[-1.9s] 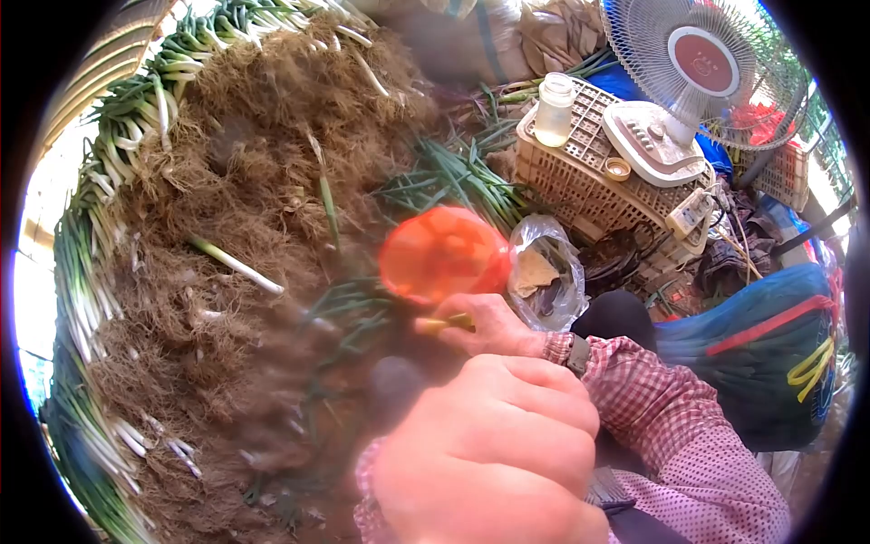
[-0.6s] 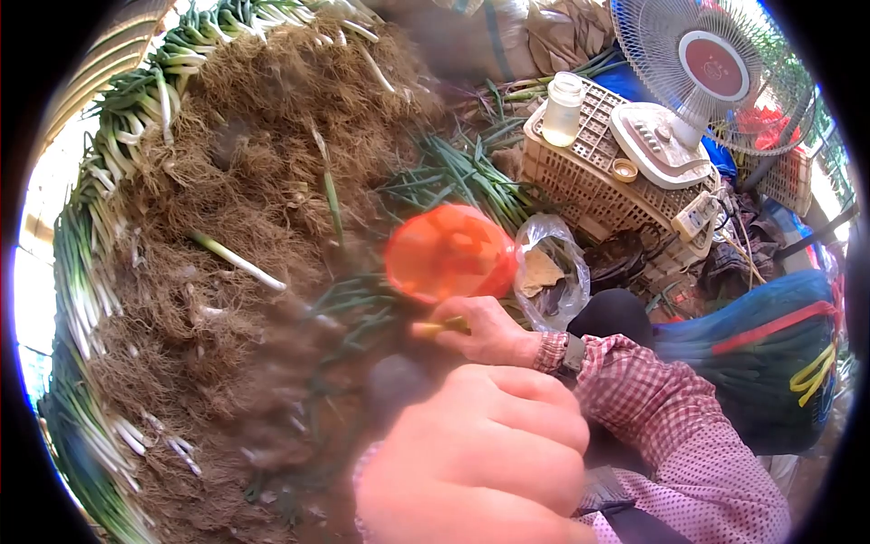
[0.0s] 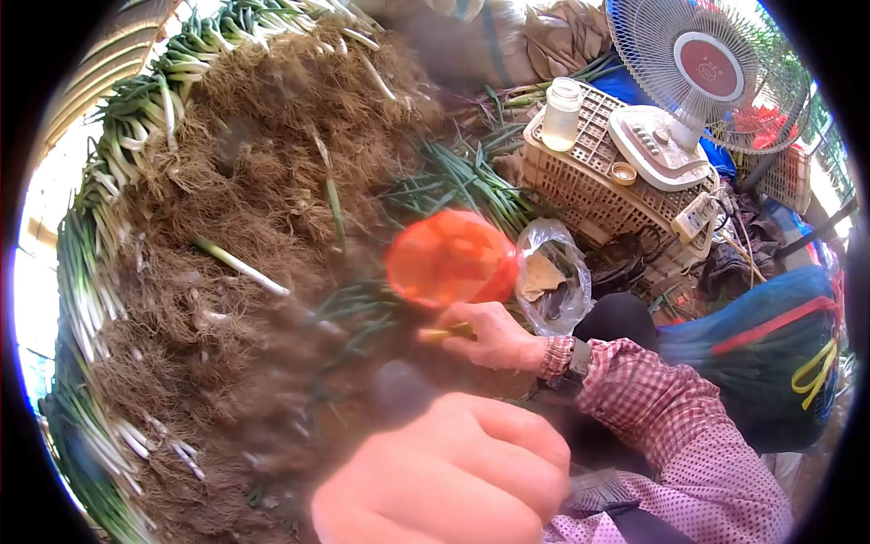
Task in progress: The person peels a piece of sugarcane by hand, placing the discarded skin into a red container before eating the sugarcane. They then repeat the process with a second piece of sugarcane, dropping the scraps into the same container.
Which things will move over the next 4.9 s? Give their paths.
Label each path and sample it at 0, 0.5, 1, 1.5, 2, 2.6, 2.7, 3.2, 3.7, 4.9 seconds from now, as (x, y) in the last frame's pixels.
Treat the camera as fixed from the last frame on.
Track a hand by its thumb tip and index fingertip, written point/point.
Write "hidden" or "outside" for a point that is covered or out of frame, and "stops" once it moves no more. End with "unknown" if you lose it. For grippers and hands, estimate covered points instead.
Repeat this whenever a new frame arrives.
pale cream food chunk: hidden hidden hidden hidden hidden (292, 491) (354, 486) hidden hidden (394, 233)
left hand: outside outside outside outside outside (384, 543)/(475, 516) (417, 526)/(479, 505) (474, 467)/(487, 430) (447, 404)/(421, 388) (344, 240)/(378, 205)

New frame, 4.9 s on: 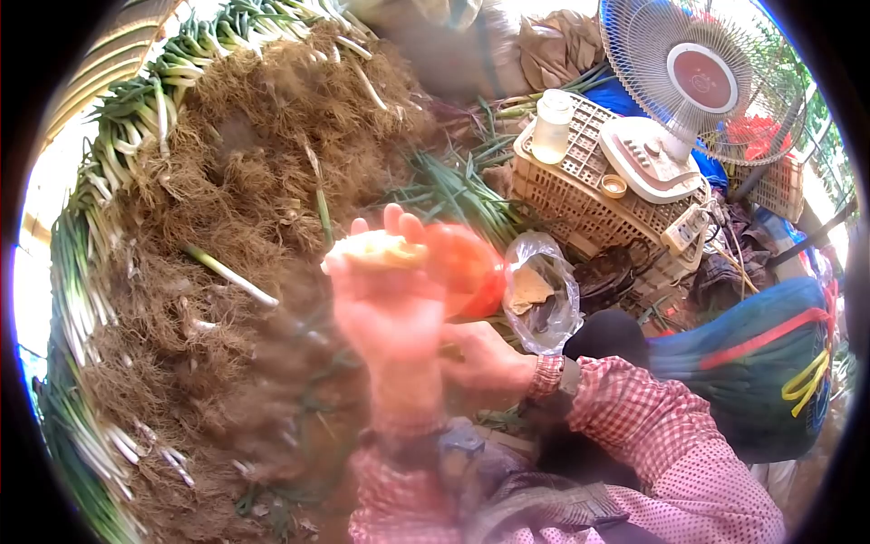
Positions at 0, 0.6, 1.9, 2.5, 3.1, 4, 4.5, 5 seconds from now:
yellow stick-shaped food piece: hidden (448, 351) hidden (434, 359) (431, 360) (429, 366) stops
pale cream food chunk: (377, 252) (367, 266) (451, 310) outside outside hidden hidden hidden
left hand: (327, 258)/(360, 224) (320, 254)/(366, 225) (546, 351)/(511, 273) (659, 483)/(637, 441) outside/(621, 543) outside/(573, 541) outside (613, 542)/(666, 522)

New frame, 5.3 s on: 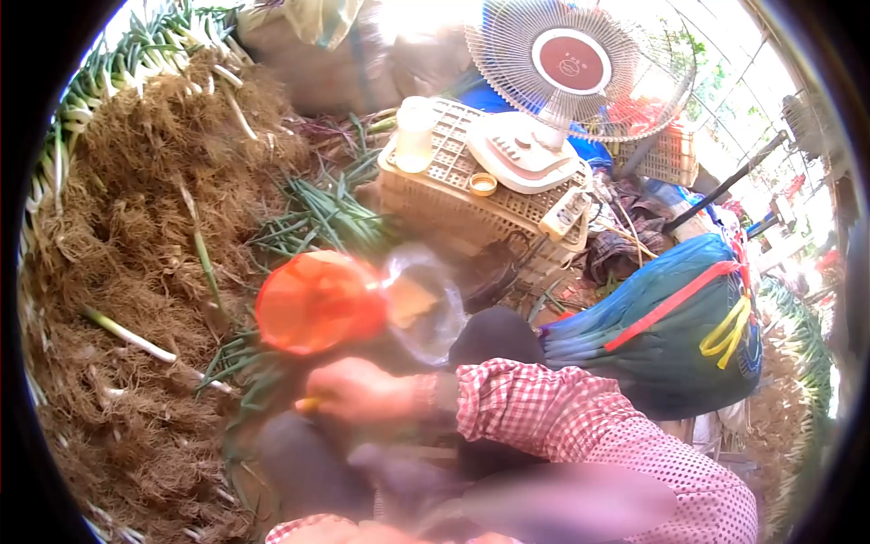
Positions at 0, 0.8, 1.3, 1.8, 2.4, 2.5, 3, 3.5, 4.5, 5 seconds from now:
left hand: outside/(517, 540) outside/(560, 525) (544, 530)/(561, 510) outside/(544, 536) outside outside unknown

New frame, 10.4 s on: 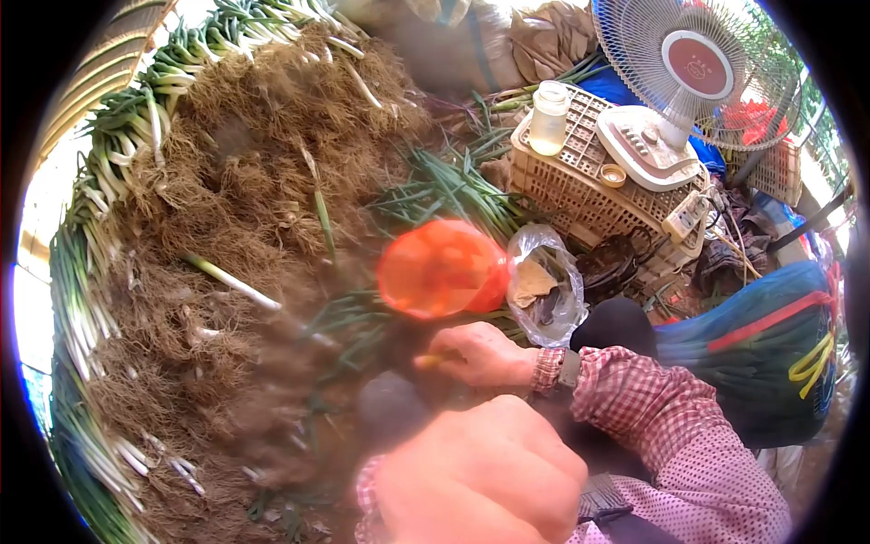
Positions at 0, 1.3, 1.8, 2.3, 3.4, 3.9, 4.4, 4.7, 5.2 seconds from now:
yellow stick-shaped food piece: (435, 359) (434, 359) (435, 358) (435, 358) (413, 301) (452, 272) (636, 411) (637, 443) (623, 478)
left hand: outside outside/(556, 527) outside/(541, 535) outside/(525, 537) outside outside/(291, 542) outside outside outside
right hand: (445, 363)/(436, 352) (443, 362)/(436, 352) (443, 364)/(439, 351) (442, 364)/(440, 350) (417, 304)/(414, 284) (465, 273)/(447, 239) (666, 454)/(631, 425) (669, 483)/(634, 470) (659, 510)/(620, 508)

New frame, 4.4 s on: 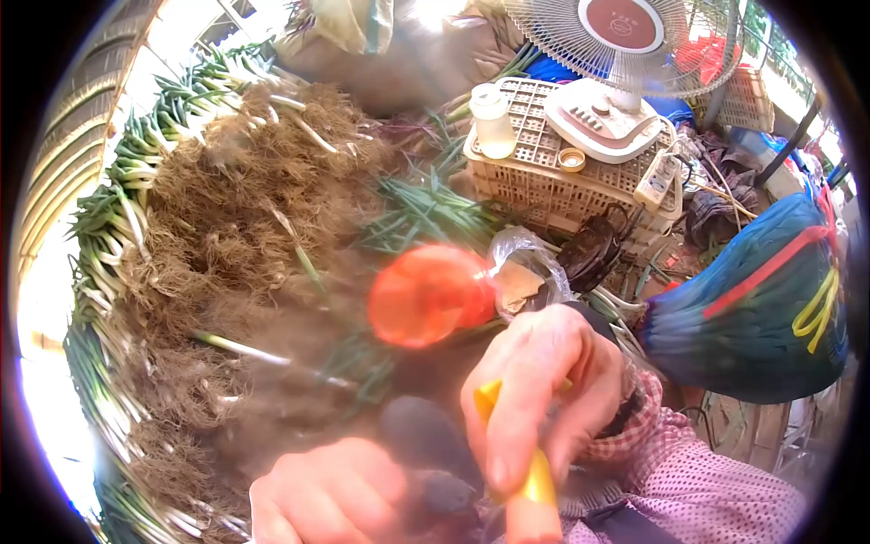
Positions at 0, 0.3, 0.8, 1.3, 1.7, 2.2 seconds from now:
yellow stick-shaped food piece: (519, 460) (523, 488) (519, 516) (534, 512) (545, 513) (538, 508)
right hand: (566, 496)/(503, 476) (572, 523)/(510, 515) outside/(509, 543) outside outside outside

